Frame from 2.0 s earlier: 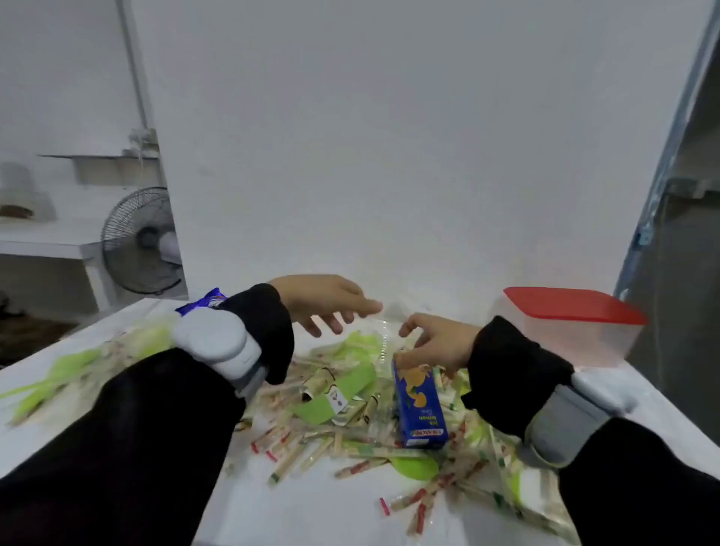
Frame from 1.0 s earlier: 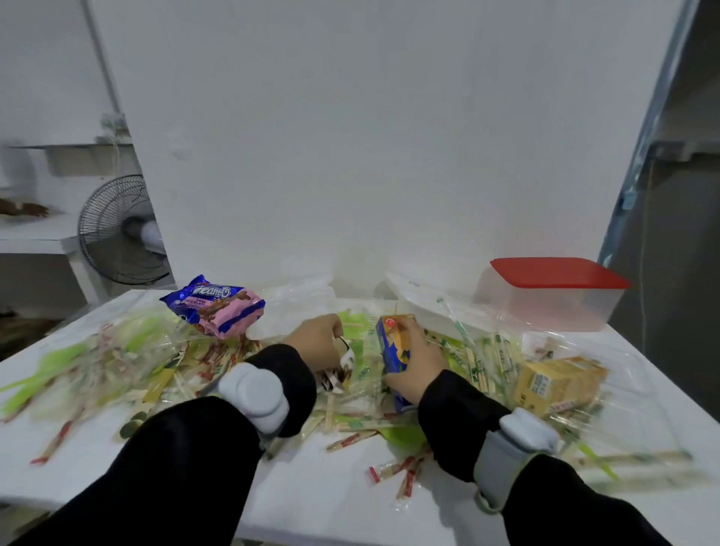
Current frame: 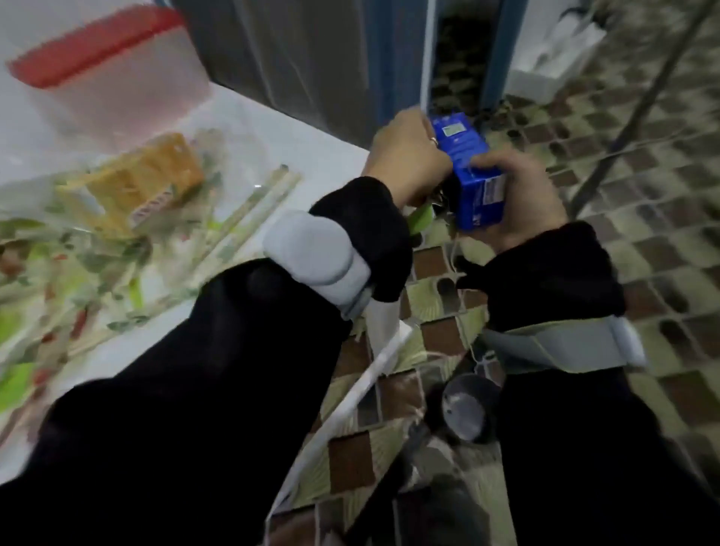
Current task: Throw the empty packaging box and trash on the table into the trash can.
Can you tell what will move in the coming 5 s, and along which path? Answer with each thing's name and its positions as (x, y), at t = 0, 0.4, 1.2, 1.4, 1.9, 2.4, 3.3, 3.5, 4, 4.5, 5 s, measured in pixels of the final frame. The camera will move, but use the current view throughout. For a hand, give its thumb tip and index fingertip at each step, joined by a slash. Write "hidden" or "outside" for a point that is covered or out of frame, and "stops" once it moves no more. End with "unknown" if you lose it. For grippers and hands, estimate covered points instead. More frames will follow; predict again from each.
blue juice carton: (469, 172) (530, 360) (500, 377) (500, 377) hidden hidden hidden hidden hidden hidden hidden
green and white wrappers: (424, 214) (499, 361) (482, 405) (482, 405) hidden hidden hidden hidden hidden hidden hidden
yellow soya bean carton: (133, 187) (133, 187) (133, 187) (133, 187) (133, 187) (120, 183) (20, 141) outside outside outside hidden
left hand: (442, 157)/(438, 143) (494, 343)/(500, 333) (482, 372)/(478, 374) (490, 298)/(490, 302) (272, 32)/(292, 23) (116, 201)/(51, 165) (40, 251)/(56, 239) outside outside unknown
right hand: (454, 166)/(441, 160) (526, 345)/(520, 358) (504, 385)/(501, 390) (509, 308)/(502, 312) (280, 22)/(259, 7) (133, 176)/(75, 145) outside outside outside outside unknown

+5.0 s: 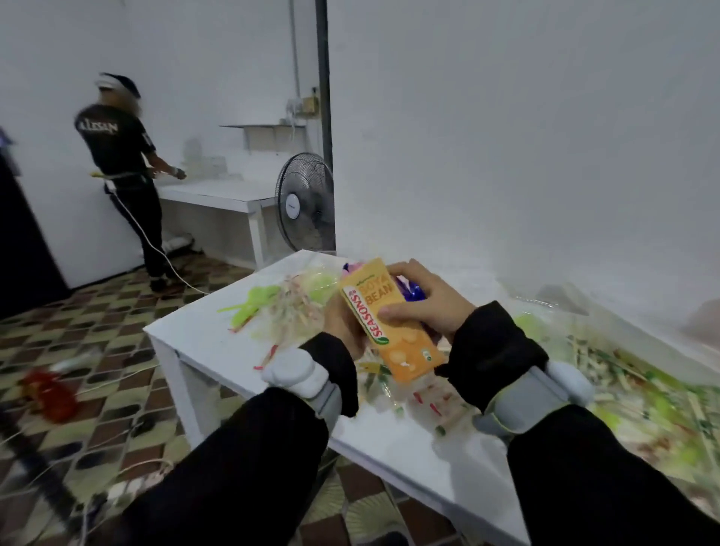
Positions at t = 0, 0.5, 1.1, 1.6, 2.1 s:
yellow soya bean carton: (389, 320) (417, 337) (472, 299) (623, 355) hidden
blue and pink snack bag: (405, 288) hidden hidden (604, 389) outside
brown and yellow wrapper: (369, 367) (369, 367) (394, 334) (572, 326) outside
left hand: (362, 274)/(379, 290) (357, 380)/(345, 331) (348, 326)/(339, 329) (540, 318)/(531, 346) outside
right hand: (369, 314)/(366, 274) (410, 326)/(410, 312) (464, 287)/(470, 277) (599, 333)/(627, 330) outside

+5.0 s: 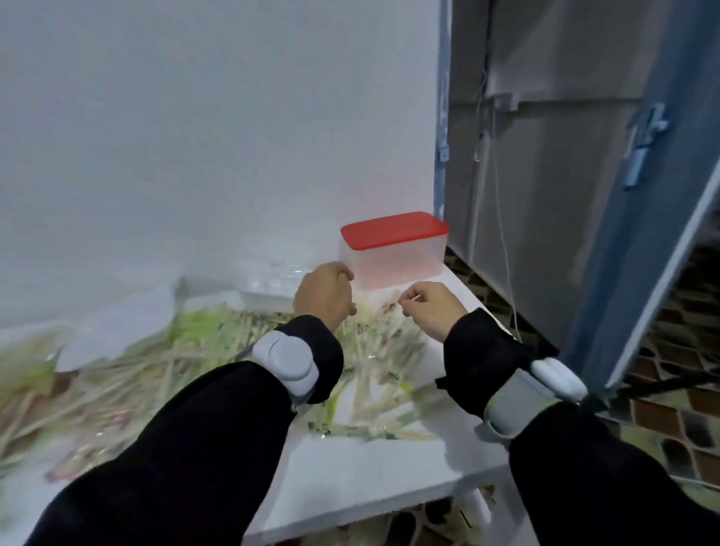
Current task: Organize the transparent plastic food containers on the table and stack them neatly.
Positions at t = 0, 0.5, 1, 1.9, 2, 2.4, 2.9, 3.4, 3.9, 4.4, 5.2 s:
clear plastic clamshell container: (388, 360) (388, 360) (418, 328) (420, 336) (421, 337) (420, 328) (408, 338) (423, 323) stops
clear plastic clamshell container: (273, 281) (272, 277) (301, 248) (409, 308) (412, 309) (414, 321) (402, 330) (421, 318) stops
clear plastic clamshell container: hidden hidden hidden (154, 391) (154, 391) (154, 391) (154, 391) (154, 391) (154, 391) (139, 374) (92, 352)
clear plastic clamshell container: hidden hidden hidden hidden hidden hidden hidden (23, 374) (23, 374) (34, 334) (128, 329)
left hand: (334, 281)/(354, 276) (320, 287)/(320, 285) (281, 278)/(297, 268) (416, 356)/(411, 354) (421, 358)/(410, 358) (447, 339)/(431, 335) (388, 314)/(378, 305) (185, 329)/(184, 307) (70, 359)/(67, 319) outside/(16, 339) (111, 384)/(105, 372)

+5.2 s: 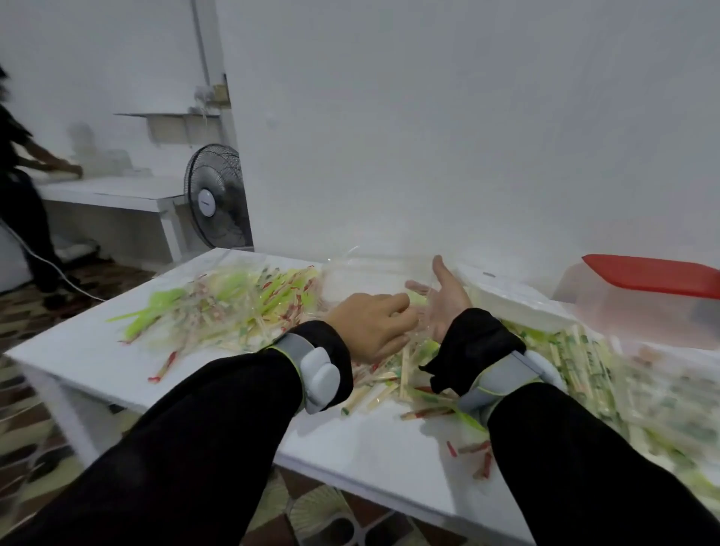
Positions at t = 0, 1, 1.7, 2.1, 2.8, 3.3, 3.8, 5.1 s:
clear plastic clamshell container: (377, 298) (354, 311) (353, 296) (328, 273) (337, 270) (412, 263) (512, 277) outside
clear plastic clamshell container: (371, 287) (360, 307) hidden hidden hidden hidden hidden hidden
clear plastic clamshell container: (242, 302) (269, 283) (344, 288) (339, 276) (349, 276) hidden hidden hidden
left hand: (408, 332)/(403, 320) (293, 293)/(300, 284) (368, 321)/(364, 316) (276, 242)/(275, 233) (268, 233)/(267, 240) (382, 216)/(378, 239) (443, 248)/(447, 263) (632, 359)/(620, 355)
right hand: (432, 257)/(413, 281) (392, 284)/(401, 278) (377, 262)/(365, 282) (356, 265)/(375, 253) (366, 261)/(386, 253) (470, 241)/(438, 258) (647, 245)/(562, 259) outside

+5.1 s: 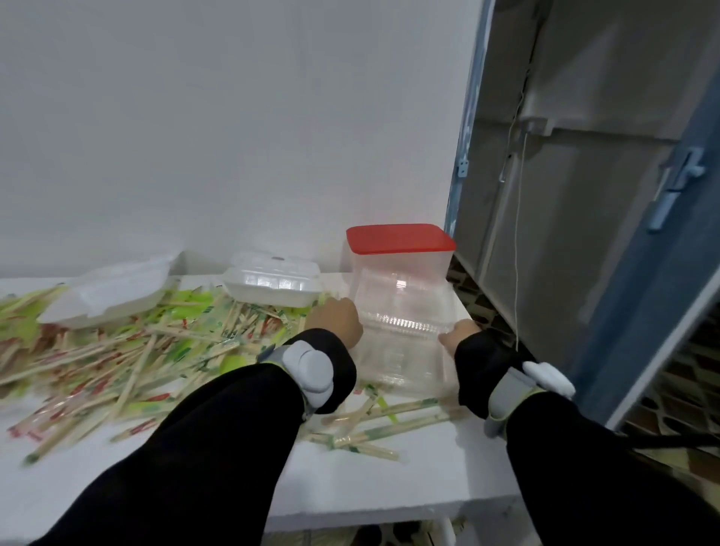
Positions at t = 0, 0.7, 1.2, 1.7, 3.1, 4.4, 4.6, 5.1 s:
clear plastic clamshell container: (402, 362) (402, 362) (402, 362) (402, 362) (402, 362) (485, 384) (553, 449) (484, 432)
clear plastic clamshell container: (399, 324) (412, 334) hidden hidden (408, 351) (490, 382) (563, 447) (492, 427)
white foam clamshell box: (110, 293) (110, 293) (110, 293) (113, 279) (364, 230) (492, 311) (561, 359) (485, 352)
white foam clamshell box: (272, 281) (272, 281) (272, 281) (265, 273) (368, 237) (493, 317) (561, 366) (486, 358)
left hand: (345, 316)/(344, 314) (367, 331)/(358, 318) (221, 248)/(222, 229) (115, 302)/(139, 303) (318, 254)/(309, 243) (452, 313)/(432, 269) (506, 349)/(482, 313) (441, 348)/(419, 308)
right hand: (441, 333)/(451, 334) (435, 336)/(462, 325) (319, 267)/(327, 280) (301, 289)/(298, 285) (409, 284)/(402, 276) (536, 306)/(515, 320) (610, 360)/(589, 371) (524, 348)/(527, 368)

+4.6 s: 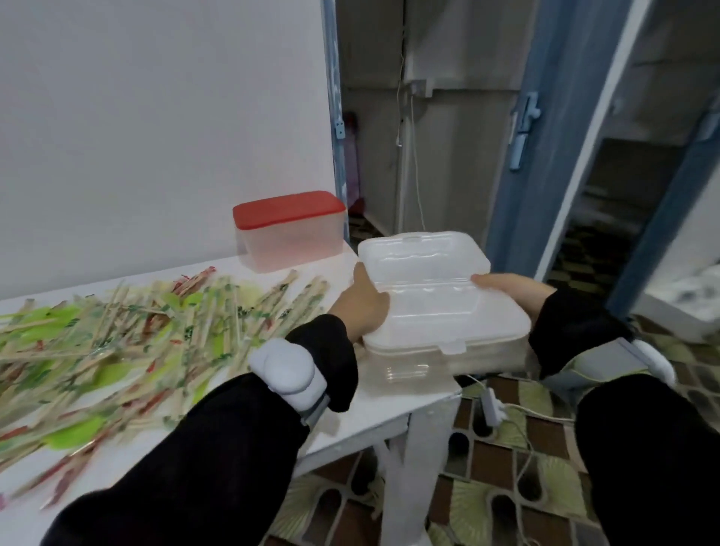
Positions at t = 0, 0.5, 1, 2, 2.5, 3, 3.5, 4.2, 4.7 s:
clear plastic clamshell container: (439, 366) (387, 369) (338, 382) (349, 409) hidden hidden hidden hidden hidden
clear plastic clamshell container: (439, 360) (387, 362) (335, 375) hidden hidden hidden hidden hidden hidden
white foam clamshell box: (436, 289) (380, 300) (331, 313) (333, 321) stops
white foam clamshell box: (439, 295) (383, 306) (334, 318) (334, 325) stops
red plastic lid: (289, 209) (289, 209) (289, 209) (289, 209) (288, 189) (286, 190) (289, 190) (291, 188) (291, 183)
left hand: (385, 289)/(364, 263) (334, 304)/(309, 272) (273, 328)/(245, 291) (278, 218)/(269, 207) (314, 213)/(308, 206) (304, 225)/(299, 231) (258, 233)/(277, 210) (253, 202)/(249, 210) (252, 194)/(233, 185)
right hand: (468, 279)/(456, 293) (407, 287)/(416, 305) (343, 296)/(369, 307) (339, 218)/(345, 222) (335, 221)/(337, 208) (333, 214)/(325, 208) (338, 210)/(333, 209) (342, 207)/(338, 209) (334, 201)/(338, 213)

